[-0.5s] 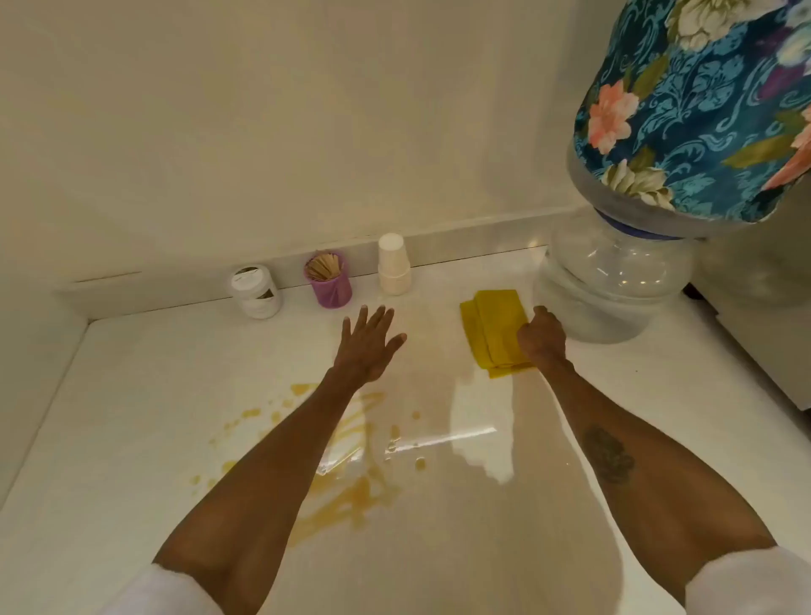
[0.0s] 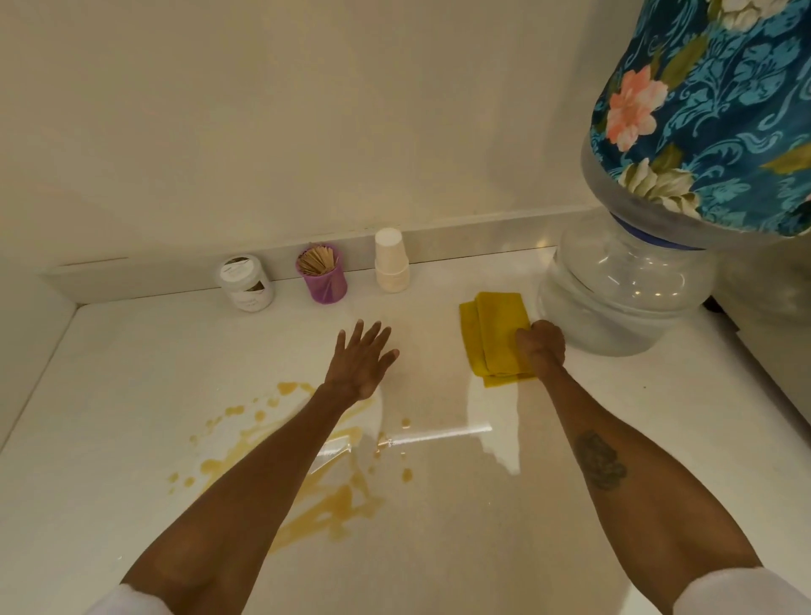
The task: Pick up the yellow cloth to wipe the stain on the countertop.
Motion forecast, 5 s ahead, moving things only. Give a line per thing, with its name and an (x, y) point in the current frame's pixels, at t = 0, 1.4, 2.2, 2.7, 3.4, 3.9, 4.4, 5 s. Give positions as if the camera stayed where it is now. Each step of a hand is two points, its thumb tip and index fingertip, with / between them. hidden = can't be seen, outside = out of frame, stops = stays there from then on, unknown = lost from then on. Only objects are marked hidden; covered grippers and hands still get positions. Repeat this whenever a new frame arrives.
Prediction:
yellow cloth: (497, 337) (403, 393) (332, 371) (302, 430) (275, 476) (246, 546) (253, 610) (324, 573)
left hand: (391, 351)/(383, 326) (136, 455)/(135, 426) (140, 452)/(138, 421) (131, 459)/(131, 425) (128, 462)/(133, 430) stops
right hand: (520, 332)/(532, 336) (387, 387)/(394, 360) (301, 380)/(300, 349) (272, 433)/(269, 398) (239, 462)/(249, 426) (211, 547)/(213, 502) (230, 607)/(232, 554) (310, 558)/(311, 513)

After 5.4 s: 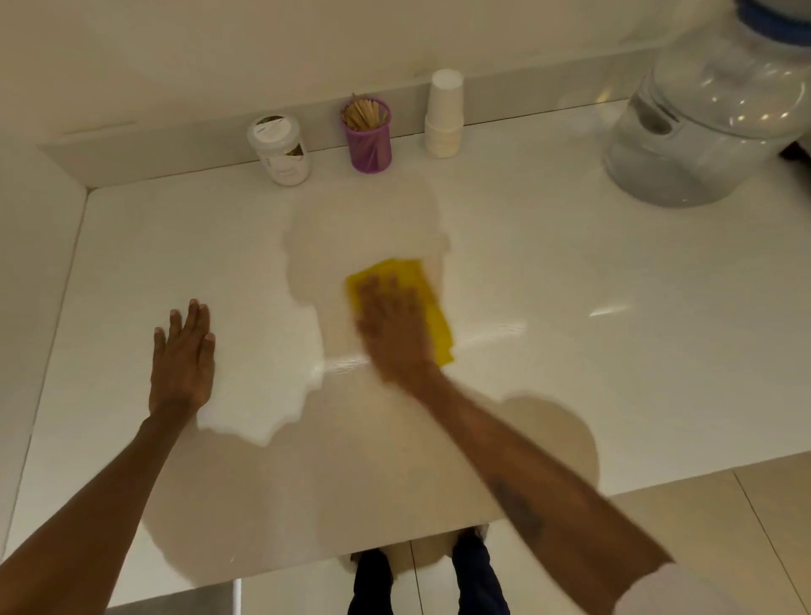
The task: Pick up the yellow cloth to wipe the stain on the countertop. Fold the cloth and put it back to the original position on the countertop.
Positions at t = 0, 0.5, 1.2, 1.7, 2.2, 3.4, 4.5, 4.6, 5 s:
yellow cloth: (400, 317) (548, 311) (547, 275) (430, 377) (436, 209) (317, 363) (290, 381) (291, 346) (374, 283)
left hand: (201, 337)/(193, 309) (209, 335)/(202, 308) (207, 333)/(200, 306) (207, 334)/(201, 306) (203, 331)/(196, 302) (200, 335)/(192, 309) (183, 305)/(250, 303) (194, 299)/(271, 297) (304, 247)/(356, 267)
right hand: (354, 331)/(355, 299) (513, 298)/(524, 265) (505, 260)/(513, 231) (397, 394)/(381, 355) (397, 204)/(407, 179) (291, 384)/(278, 351) (283, 355)/(274, 348) (293, 320)/(278, 311) (398, 241)/(389, 241)

